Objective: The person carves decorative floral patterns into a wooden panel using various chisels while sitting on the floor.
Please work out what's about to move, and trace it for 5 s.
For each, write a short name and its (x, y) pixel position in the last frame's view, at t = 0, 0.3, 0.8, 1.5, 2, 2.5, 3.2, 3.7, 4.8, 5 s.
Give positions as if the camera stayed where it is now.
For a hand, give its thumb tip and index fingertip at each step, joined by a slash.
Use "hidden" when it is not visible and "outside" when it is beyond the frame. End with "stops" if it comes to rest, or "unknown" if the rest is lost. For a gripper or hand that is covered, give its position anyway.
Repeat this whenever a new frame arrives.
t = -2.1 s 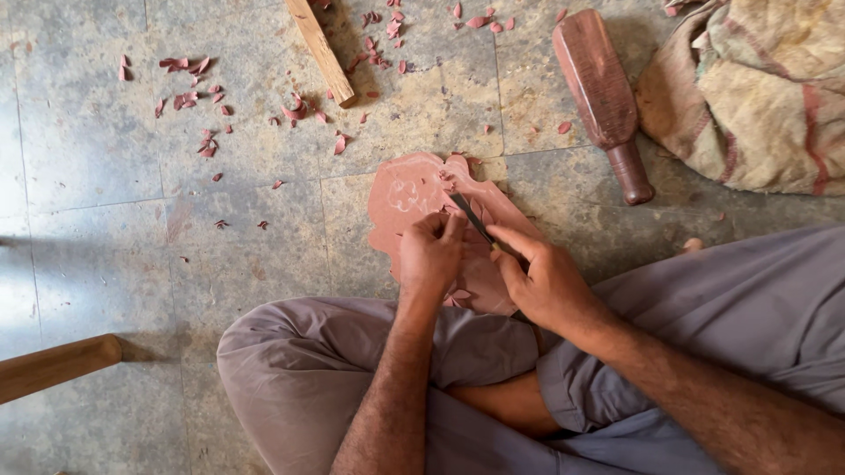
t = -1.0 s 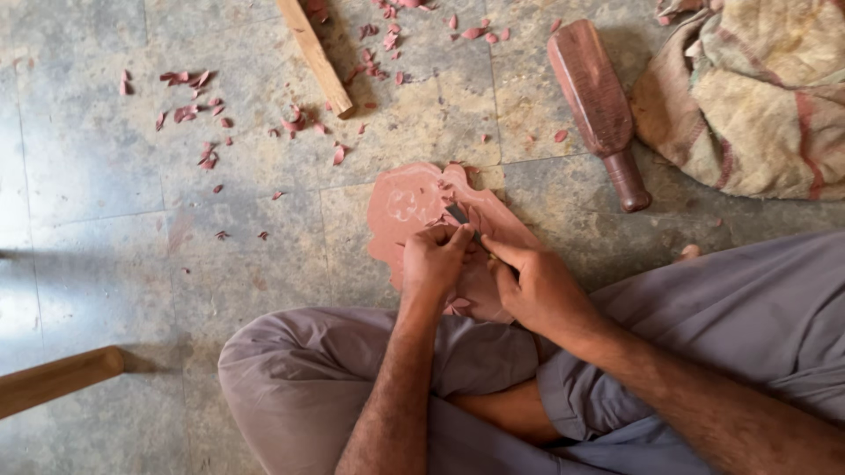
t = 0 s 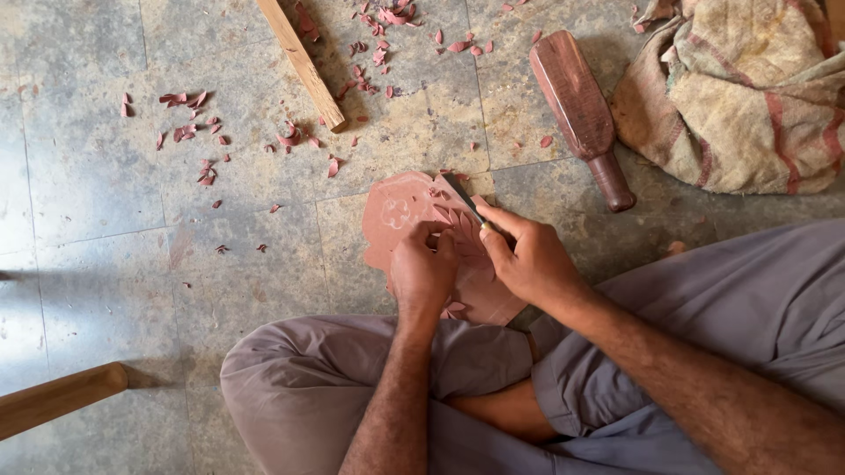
flat chisel with wooden handle: (485, 226) (492, 219) (487, 234) (479, 256) (477, 257) (500, 220) (513, 195) (527, 182) (469, 258) (456, 288)
left hand: (450, 231)/(448, 231) (447, 234)/(432, 209) (449, 235)/(447, 227) (461, 232)/(466, 250) (458, 228)/(467, 243) (459, 232)/(455, 226) (464, 230)/(454, 212) (459, 239)/(460, 220) (445, 244)/(443, 257) (404, 229)/(420, 237)
right hand: (485, 233)/(479, 203) (489, 224)/(485, 199) (489, 240)/(483, 218) (486, 271)/(480, 247) (482, 267)/(475, 243) (494, 221)/(490, 195) (509, 203)/(504, 176) (521, 192)/(516, 163) (471, 270)/(461, 245) (459, 302)/(446, 276)

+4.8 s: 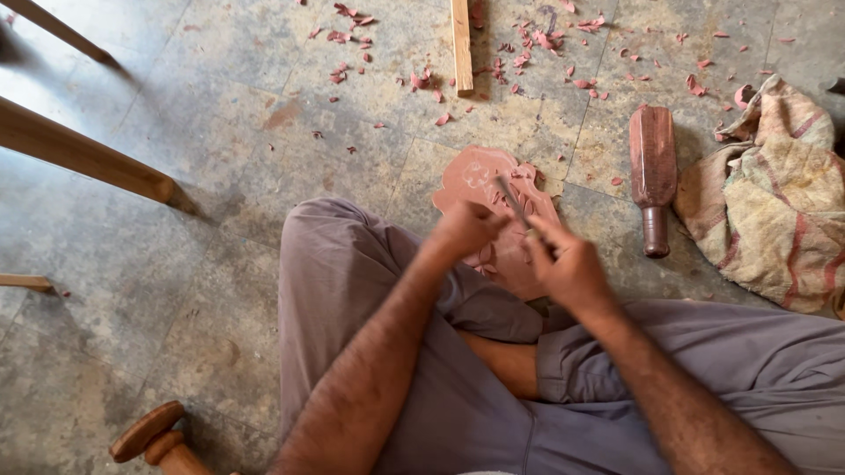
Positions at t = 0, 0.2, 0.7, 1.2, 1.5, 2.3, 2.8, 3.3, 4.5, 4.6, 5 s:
carved reddish wooden panel: (499, 220) (499, 220) (509, 225) (515, 220) (537, 223) (546, 227) (543, 227) (544, 222) (542, 194) (546, 192) (552, 187)
flat chisel with wooden handle: (532, 231) (512, 249) (605, 221) (594, 232) (608, 221) (620, 213) (656, 208) (620, 246) (527, 234) stops
left hand: (509, 218)/(496, 232) (483, 192)/(488, 207) (462, 223)/(442, 206) (473, 223)/(446, 205) (480, 230)/(463, 203) (547, 151)/(570, 106) (491, 251)/(476, 251) (503, 300)/(489, 287) (488, 209)/(464, 167) (491, 200)/(473, 149) (505, 191)/(477, 158)
right hand: (530, 240)/(529, 219) (510, 259)/(507, 237) (589, 221)/(594, 222) (579, 237)/(582, 243) (594, 217)/(600, 232) (603, 217)/(605, 222) (638, 209)/(634, 207) (612, 257)/(635, 249) (519, 232)/(522, 214) stops

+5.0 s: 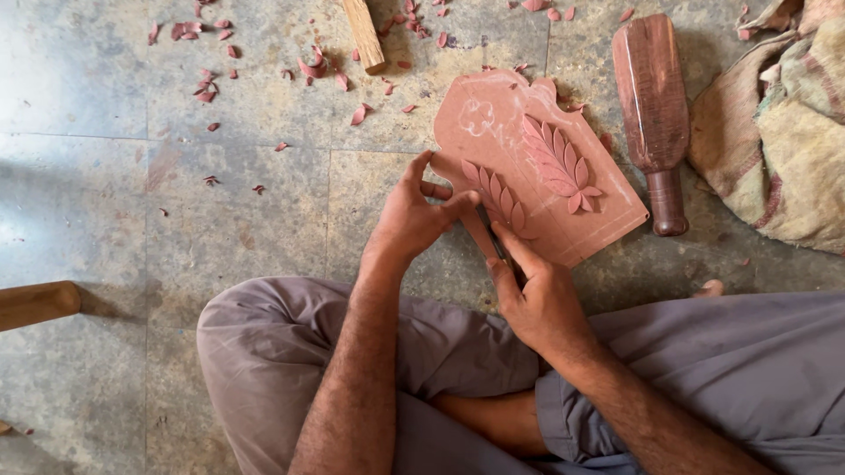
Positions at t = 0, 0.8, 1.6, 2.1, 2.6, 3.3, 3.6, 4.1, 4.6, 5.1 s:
flat chisel with wooden handle: (506, 261) (506, 247) (497, 241) (499, 223) (518, 255) (507, 248) (509, 243) (504, 239) (494, 228) (508, 236)
left hand: (470, 200)/(427, 154) (487, 213)/(423, 153) (479, 202)/(429, 155) (469, 189)/(427, 161) (461, 202)/(420, 156) (486, 210)/(422, 160) (488, 210)/(420, 157) (487, 207)/(424, 159) (476, 188)/(430, 164) (488, 203)/(421, 159)
right hand: (494, 263)/(498, 226) (497, 255)/(498, 220) (490, 247)/(490, 214) (491, 230)/(496, 190) (504, 253)/(508, 217) (494, 248)/(493, 214) (498, 247)/(496, 213) (493, 247)/(489, 213) (485, 227)/(486, 193) (498, 237)/(498, 204)

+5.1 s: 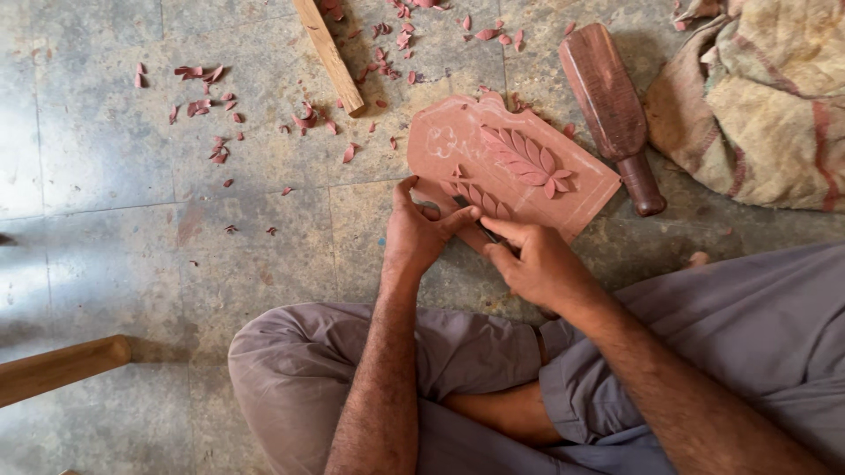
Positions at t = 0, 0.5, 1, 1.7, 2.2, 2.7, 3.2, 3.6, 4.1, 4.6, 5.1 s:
carved reddish wooden panel: (508, 177) (508, 177) (511, 178) (516, 174) (514, 175) (514, 176) (511, 173) (512, 170) (514, 175) (515, 177) (500, 225)
flat chisel with wooden handle: (499, 244) (498, 244) (480, 232) (505, 246) (511, 247) (505, 244) (494, 236) (498, 236) (522, 189) (558, 176) (563, 223)
left hand: (476, 216)/(409, 184) (477, 216)/(412, 184) (458, 198)/(424, 188) (481, 215)/(419, 184) (486, 217)/(416, 186) (484, 215)/(418, 183) (475, 203)/(421, 183) (478, 205)/(419, 179) (477, 207)/(416, 179) (476, 229)/(420, 186) (451, 261)/(418, 238)
right hand: (487, 247)/(484, 215) (489, 247)/(483, 217) (469, 233)/(468, 202) (495, 251)/(491, 220) (499, 250)/(492, 220) (495, 252)/(489, 224) (489, 242)/(485, 214) (492, 243)/(486, 216) (509, 200)/(507, 195) (549, 176)/(558, 162) (550, 224)/(566, 221)

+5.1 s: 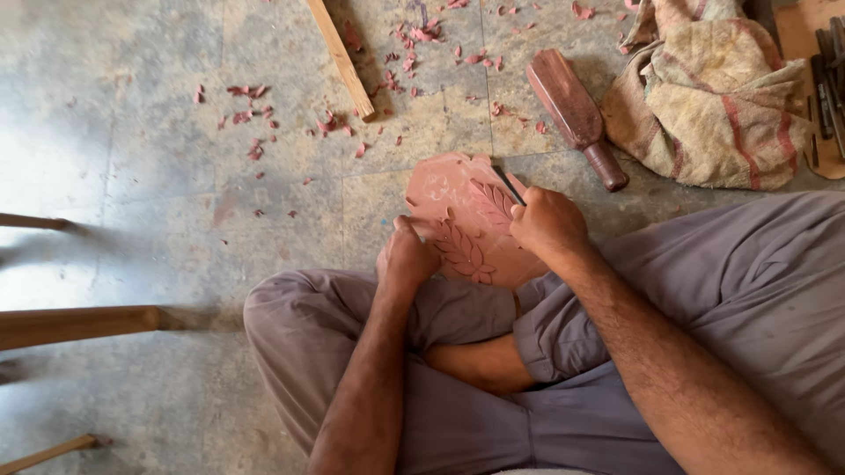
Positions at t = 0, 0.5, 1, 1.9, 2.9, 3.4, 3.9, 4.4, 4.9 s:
flat chisel with wooden handle: (527, 210) (468, 243) (449, 263) (438, 281) (434, 272) (427, 262) (438, 274) (431, 263) (454, 244)
left hand: (432, 246)/(404, 227) (443, 273)/(422, 232) (425, 250)/(428, 254) (428, 245)/(427, 254) (427, 240)/(425, 248) (418, 230)/(417, 237) (429, 236)/(424, 246) (423, 229)/(421, 237) (415, 245)/(418, 214)
right hand: (515, 210)/(529, 210) (455, 241)/(460, 247) (441, 266)/(441, 248) (434, 281)/(439, 256) (428, 266)/(429, 247) (423, 253)/(422, 243) (432, 266)/(432, 249) (424, 251)/(428, 226) (444, 241)/(456, 217)

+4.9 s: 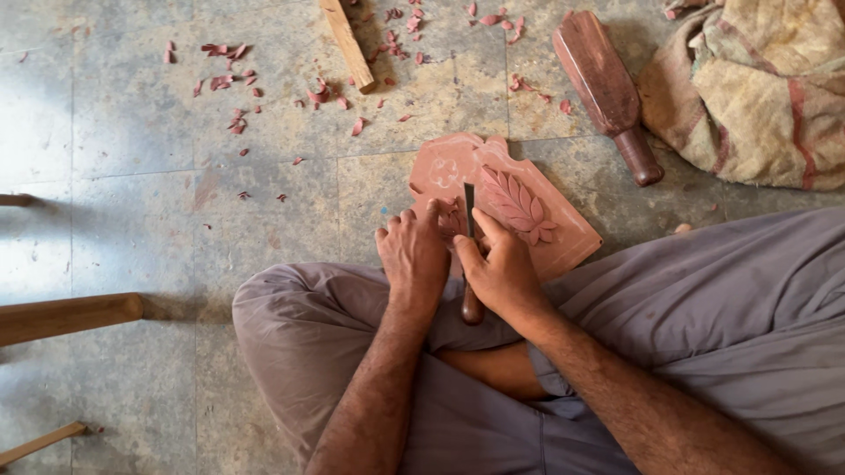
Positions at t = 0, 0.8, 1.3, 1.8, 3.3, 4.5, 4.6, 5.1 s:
flat chisel with wooden handle: (471, 243) (453, 278) (453, 276) (455, 272) (451, 270) (449, 263) (445, 259) (452, 268)
left hand: (426, 238)/(429, 201) (443, 234)/(436, 250) (445, 232)/(440, 242) (442, 226)/(438, 235) (439, 228)/(435, 235) (437, 224)/(433, 232) (433, 219)/(426, 234) (438, 225)/(435, 235)
right hand: (460, 240)/(473, 209) (440, 274)/(447, 242) (443, 274)/(454, 241) (446, 267)/(452, 240) (441, 265)/(451, 234) (441, 263)/(441, 247) (441, 260)/(439, 239) (446, 267)/(446, 251)

